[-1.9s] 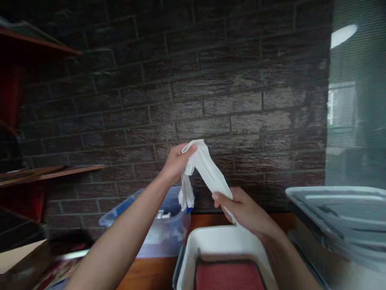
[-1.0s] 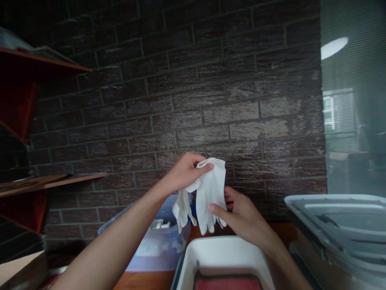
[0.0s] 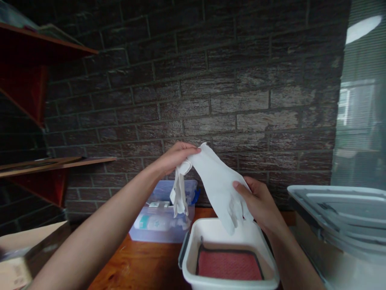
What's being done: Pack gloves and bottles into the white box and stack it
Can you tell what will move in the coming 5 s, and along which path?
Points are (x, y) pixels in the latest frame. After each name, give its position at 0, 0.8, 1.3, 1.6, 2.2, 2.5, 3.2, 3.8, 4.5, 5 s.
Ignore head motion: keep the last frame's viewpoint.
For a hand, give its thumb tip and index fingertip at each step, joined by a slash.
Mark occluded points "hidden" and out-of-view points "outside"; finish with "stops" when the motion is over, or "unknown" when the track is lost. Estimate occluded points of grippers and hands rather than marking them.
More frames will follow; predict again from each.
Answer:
white latex glove: (220, 187) (223, 211) (231, 213) (249, 206) (243, 214) (243, 213) (246, 210) (246, 214) stops
white latex glove: (180, 189) (170, 203) (200, 207) (208, 203) (211, 206) (216, 212) (224, 215) (218, 214) (209, 214) (212, 211)
left hand: (202, 151)/(202, 157) (199, 170)/(199, 175) (217, 170)/(222, 166) (209, 172)/(211, 160) (207, 176)/(204, 168) (212, 181)/(212, 173) (210, 178)/(210, 174) (206, 179)/(208, 180) (203, 178)/(206, 180) (203, 179)/(203, 179)
right hand: (233, 182)/(231, 187) (231, 206)/(231, 212) (226, 174)/(221, 178) (239, 163)/(232, 168) (229, 173)/(228, 179) (219, 188)/(222, 185) (228, 180)/(233, 185) (225, 180)/(225, 181) (224, 184)/(225, 189) (228, 183)/(227, 187)

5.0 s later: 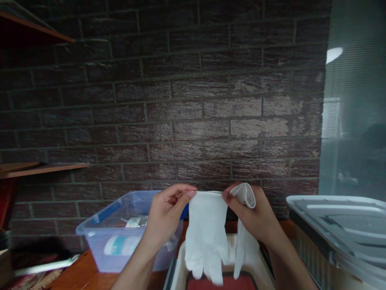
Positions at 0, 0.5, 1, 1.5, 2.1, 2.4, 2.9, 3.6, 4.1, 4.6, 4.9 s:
white latex glove: (246, 238) (245, 239) (245, 239) (246, 237) (248, 250) (245, 249) (239, 242) (242, 247) (241, 237) (245, 243) (246, 242)
white latex glove: (207, 234) (208, 237) (207, 234) (200, 240) (205, 249) (212, 246) (200, 238) (199, 238) (203, 234) (217, 240) (218, 243)
left hand: (196, 192)/(196, 191) (198, 195)/(199, 192) (194, 190)/(194, 187) (201, 199)/(193, 193) (206, 206)/(201, 197) (206, 205)/(201, 194) (199, 197)/(198, 190) (199, 195)/(196, 193) (192, 189)/(189, 186) (208, 209)/(212, 188) (229, 247)/(233, 206)
right hand: (225, 196)/(225, 201) (224, 197)/(224, 200) (223, 194)/(222, 195) (223, 193)/(221, 195) (216, 224)/(215, 229) (223, 206)/(218, 210) (221, 201)/(218, 203) (219, 222)/(216, 222) (222, 196)/(217, 192) (225, 194)/(221, 199) (224, 194)/(222, 200)

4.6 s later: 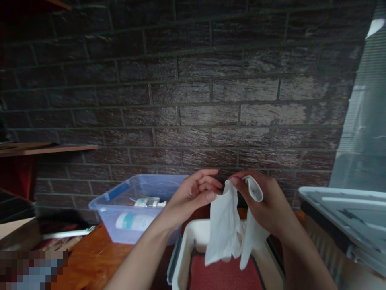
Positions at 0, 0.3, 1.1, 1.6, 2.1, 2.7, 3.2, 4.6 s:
white latex glove: (253, 230) (255, 228) (242, 227) (220, 241) (226, 229) (222, 217) (216, 192) (218, 156)
white latex glove: (224, 224) (225, 227) (198, 208) (200, 226) (213, 233) (214, 221) (209, 199) (212, 163)
left hand: (216, 193)/(219, 173) (239, 232)/(242, 192) (202, 170)/(210, 174) (213, 177)/(220, 185) (215, 178)/(239, 194) (225, 175)/(233, 178) (226, 150)/(229, 159) (226, 104)/(228, 112)
right hand: (233, 180)/(229, 185) (233, 179)/(230, 186) (235, 182)/(228, 186) (220, 206)/(218, 202) (224, 185)/(228, 198) (235, 178)/(239, 167) (221, 197)/(217, 191) (230, 190)/(236, 200)

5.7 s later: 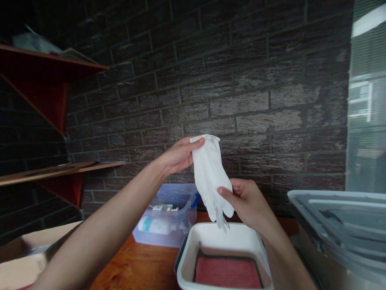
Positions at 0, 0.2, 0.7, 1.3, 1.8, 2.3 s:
white latex glove: (212, 177) (209, 173) (201, 177) (192, 170) (217, 178) (214, 188)
white latex glove: (209, 181) (207, 177) (199, 180) (186, 174) (212, 184) (209, 196)
left hand: (207, 142)/(213, 142) (204, 137)/(208, 136) (201, 132)/(199, 132) (197, 127)/(194, 127) (224, 145)/(229, 150) (217, 137)/(222, 143)
right hand: (218, 189)/(216, 194) (216, 190)/(220, 201) (202, 224)/(214, 244) (202, 237)/(210, 249) (220, 183)/(227, 166) (213, 207)/(211, 196)

